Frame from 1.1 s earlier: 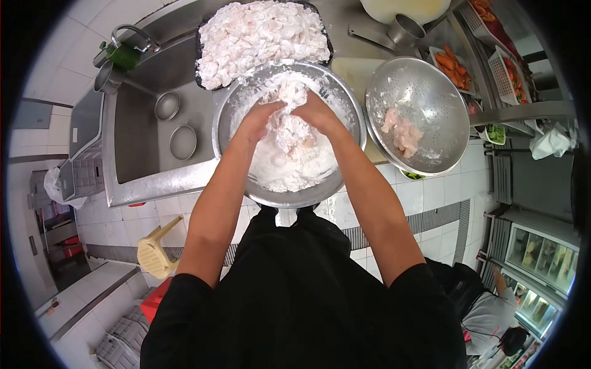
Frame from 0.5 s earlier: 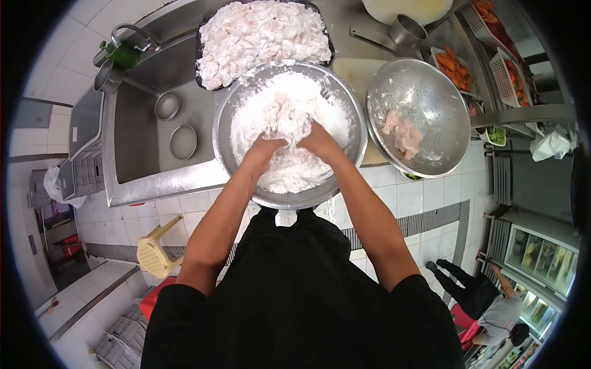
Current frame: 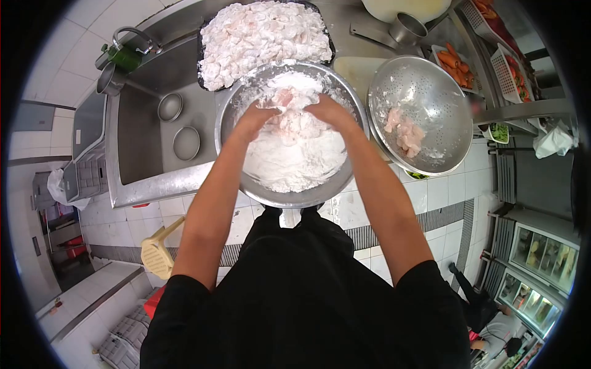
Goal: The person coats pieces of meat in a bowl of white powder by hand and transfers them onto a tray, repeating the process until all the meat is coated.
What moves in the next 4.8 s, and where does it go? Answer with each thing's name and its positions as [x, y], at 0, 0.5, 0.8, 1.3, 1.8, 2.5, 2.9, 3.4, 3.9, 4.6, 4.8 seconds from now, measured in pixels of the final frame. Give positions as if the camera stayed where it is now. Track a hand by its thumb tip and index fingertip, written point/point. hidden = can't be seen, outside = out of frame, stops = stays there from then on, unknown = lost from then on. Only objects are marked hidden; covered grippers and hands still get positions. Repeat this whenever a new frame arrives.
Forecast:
bunch of flour-coated meat pieces: [292, 115] [287, 122] [290, 123] [290, 133] [285, 111] [287, 124] [288, 129] [283, 111] [284, 104] outside [280, 21]
left hand: [280, 109]/[277, 100] [275, 115]/[268, 109] [285, 101]/[284, 99] [280, 127]/[278, 122] [272, 106]/[261, 103] [270, 111]/[272, 106] [286, 121]/[288, 120] [266, 119]/[264, 104] [288, 118]/[285, 105] [276, 2]/outside [266, 24]/[262, 10]
right hand: [303, 107]/[306, 97] [293, 92]/[301, 78] [296, 103]/[299, 97] [299, 148]/[306, 122] [298, 93]/[306, 81] [309, 130]/[314, 108] [287, 133]/[288, 110] [306, 101]/[311, 85] [290, 104]/[299, 93] outside [283, 1]/[286, 8]

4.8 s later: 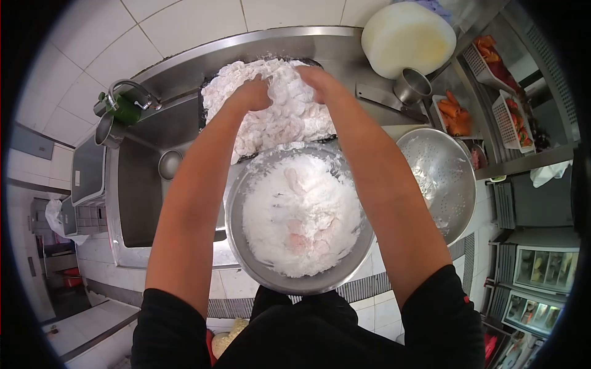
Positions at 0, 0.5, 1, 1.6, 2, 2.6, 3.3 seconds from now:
small handful of flour-coated meat: hidden hidden [301, 231] [277, 214] [276, 215] [276, 212] hidden
small handful of flour-coated meat: hidden hidden hidden hidden [303, 226] [324, 204] [319, 58]
left hand: [272, 96]/[267, 77] [290, 193]/[298, 178] [297, 246]/[296, 215] [280, 230]/[276, 207] [279, 230]/[275, 208] [281, 227]/[277, 201] [191, 181]/[184, 164]
right hand: [291, 68]/[293, 73] [323, 188]/[324, 175] [326, 243]/[321, 223] [322, 239]/[318, 217] [310, 249]/[301, 230] [325, 216]/[324, 198] [320, 60]/[321, 55]

